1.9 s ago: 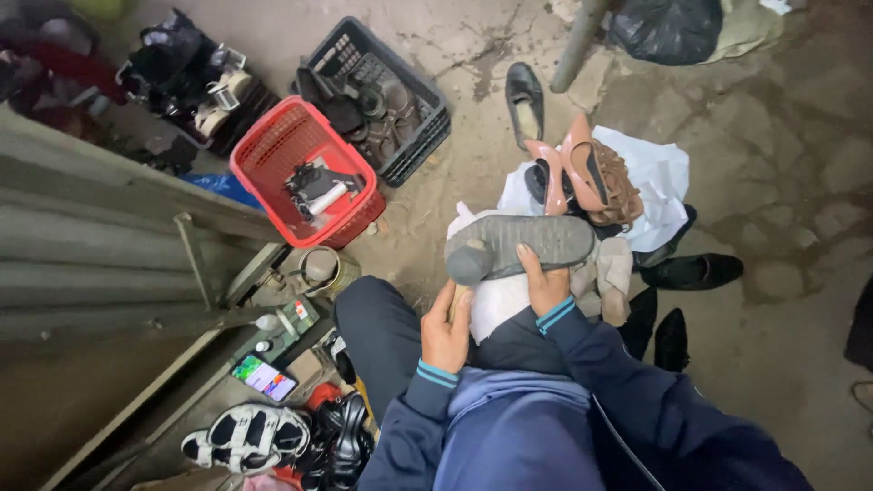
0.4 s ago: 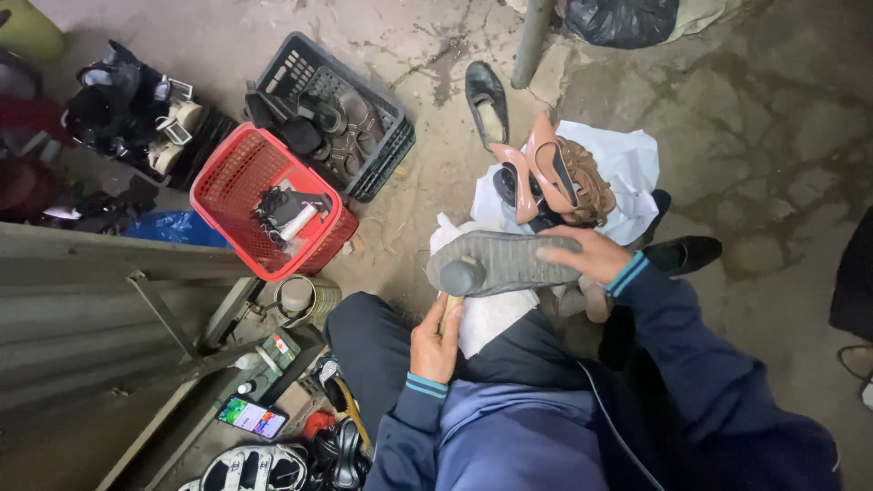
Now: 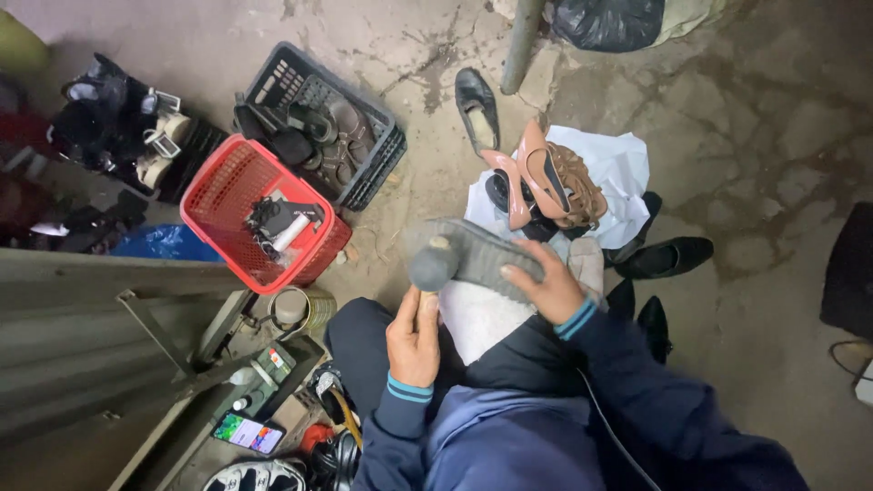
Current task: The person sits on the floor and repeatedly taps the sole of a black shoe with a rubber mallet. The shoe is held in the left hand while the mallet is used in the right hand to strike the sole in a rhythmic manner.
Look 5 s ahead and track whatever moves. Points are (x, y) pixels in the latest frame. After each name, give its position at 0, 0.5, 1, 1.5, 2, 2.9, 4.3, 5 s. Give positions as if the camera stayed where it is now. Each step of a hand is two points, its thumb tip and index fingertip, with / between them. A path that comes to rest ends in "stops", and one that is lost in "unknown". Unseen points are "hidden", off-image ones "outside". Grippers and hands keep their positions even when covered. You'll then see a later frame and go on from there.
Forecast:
black shoe with gray ribbed sole: (484, 258) (479, 248) (478, 250) (479, 250) (480, 249) (477, 247) (462, 239) (459, 237)
rubber mallet with wooden handle: (430, 286) (444, 282) (442, 291) (452, 288) (444, 296) (457, 300) (467, 332) (460, 299)
left hand: (434, 301)/(426, 275) (442, 301)/(431, 280) (443, 306)/(431, 283) (452, 302)/(439, 281) (448, 304)/(440, 284) (458, 313)/(449, 293) (469, 334)/(461, 310) (458, 315)/(452, 294)

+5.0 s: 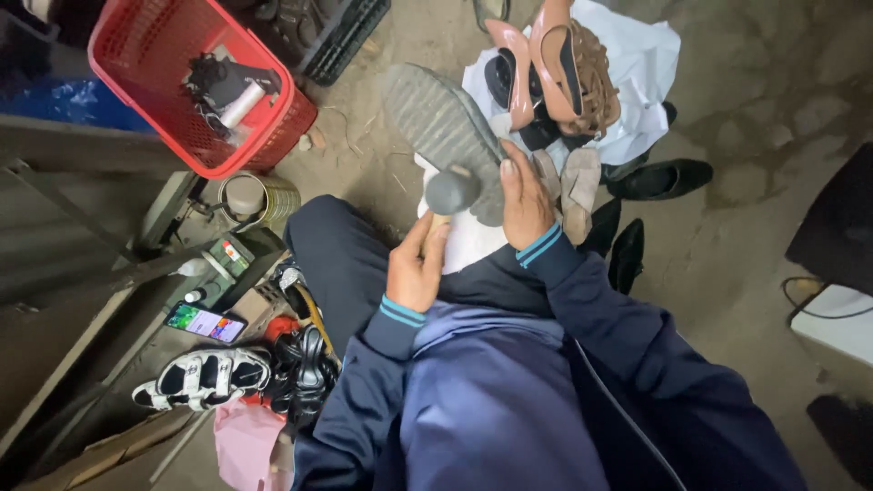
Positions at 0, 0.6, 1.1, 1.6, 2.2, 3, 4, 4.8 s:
black shoe with gray ribbed sole: (447, 138) (456, 147) (459, 142) (472, 142) (473, 139) (483, 140) stops
rubber mallet with wooden handle: (442, 215) (441, 211) (440, 213) (458, 228) (440, 218) (446, 216) (437, 216) (437, 219)
left hand: (438, 234)/(433, 209) (439, 224)/(432, 199) (442, 228)/(434, 203) (452, 251)/(442, 221) (442, 242)/(431, 214) (437, 236)/(428, 208) stops
right hand: (510, 163)/(505, 140) (504, 158)/(503, 140) (447, 135)/(476, 103) (466, 135)/(503, 110) (472, 129)/(511, 109) (476, 128)/(519, 112) stops

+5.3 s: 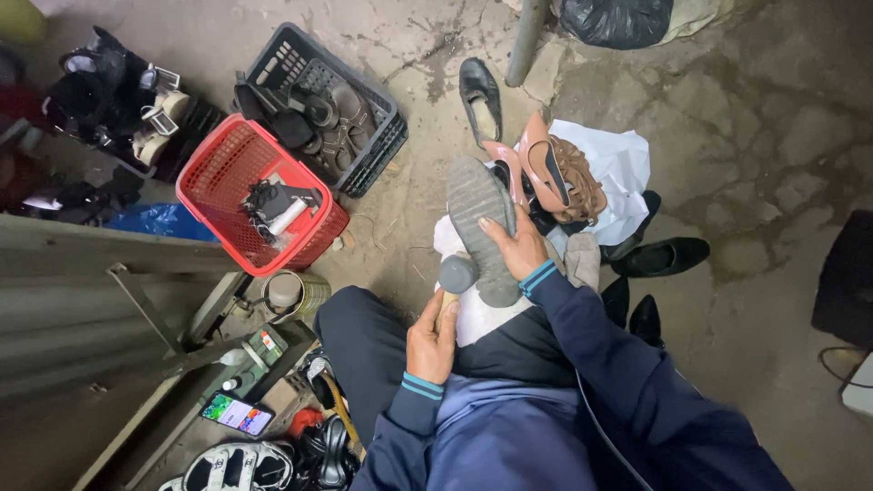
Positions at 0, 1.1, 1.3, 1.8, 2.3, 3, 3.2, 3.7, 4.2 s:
black shoe with gray ribbed sole: (484, 229) (484, 230) (485, 234) (485, 233) (495, 192) (503, 197) (505, 199) (507, 206) (511, 208)
rubber mallet with wooden handle: (450, 292) (449, 291) (446, 293) (455, 290) (452, 283) (446, 302) (471, 306) (455, 287) (430, 294)
left hand: (454, 305)/(444, 287) (450, 303)/(443, 280) (448, 306)/(440, 282) (452, 303)/(443, 282) (451, 293)/(448, 288) (452, 308)/(453, 307) (468, 313)/(465, 305) (443, 297)/(441, 288) (440, 300)/(444, 299)
right hand: (479, 218)/(517, 206) (480, 220)/(517, 208) (482, 220)/(518, 209) (475, 214)/(514, 202) (489, 192)/(528, 181) (495, 188)/(536, 183) (494, 185)/(534, 179) (497, 194)/(536, 183) (499, 214)/(538, 195)

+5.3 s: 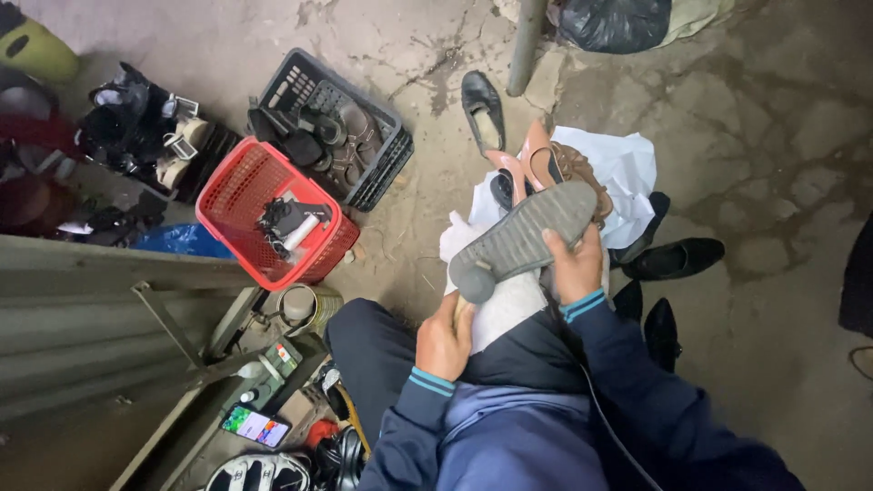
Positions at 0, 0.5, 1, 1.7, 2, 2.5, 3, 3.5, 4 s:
black shoe with gray ribbed sole: (524, 236) (522, 241) (509, 245) (500, 253) (512, 256) (522, 251) (521, 232) (529, 252) (572, 272)
rubber mallet with wooden handle: (468, 299) (457, 302) (452, 297) (482, 278) (485, 275) (485, 277) (469, 277) (471, 300) (505, 313)
left hand: (464, 307)/(459, 296) (459, 310)/(455, 310) (457, 308)/(459, 302) (483, 297)/(471, 278) (483, 296)/(477, 274) (485, 291)/(482, 275) (471, 298)/(472, 292) (476, 314)/(476, 305) (508, 335)/(503, 306)
right hand: (550, 225)/(579, 214) (552, 214)/(573, 211) (550, 236)/(555, 228) (517, 246)/(513, 215) (526, 257)/(531, 234) (534, 250)/(539, 234) (539, 244)/(545, 233) (544, 262)/(550, 248) (592, 289)/(599, 265)

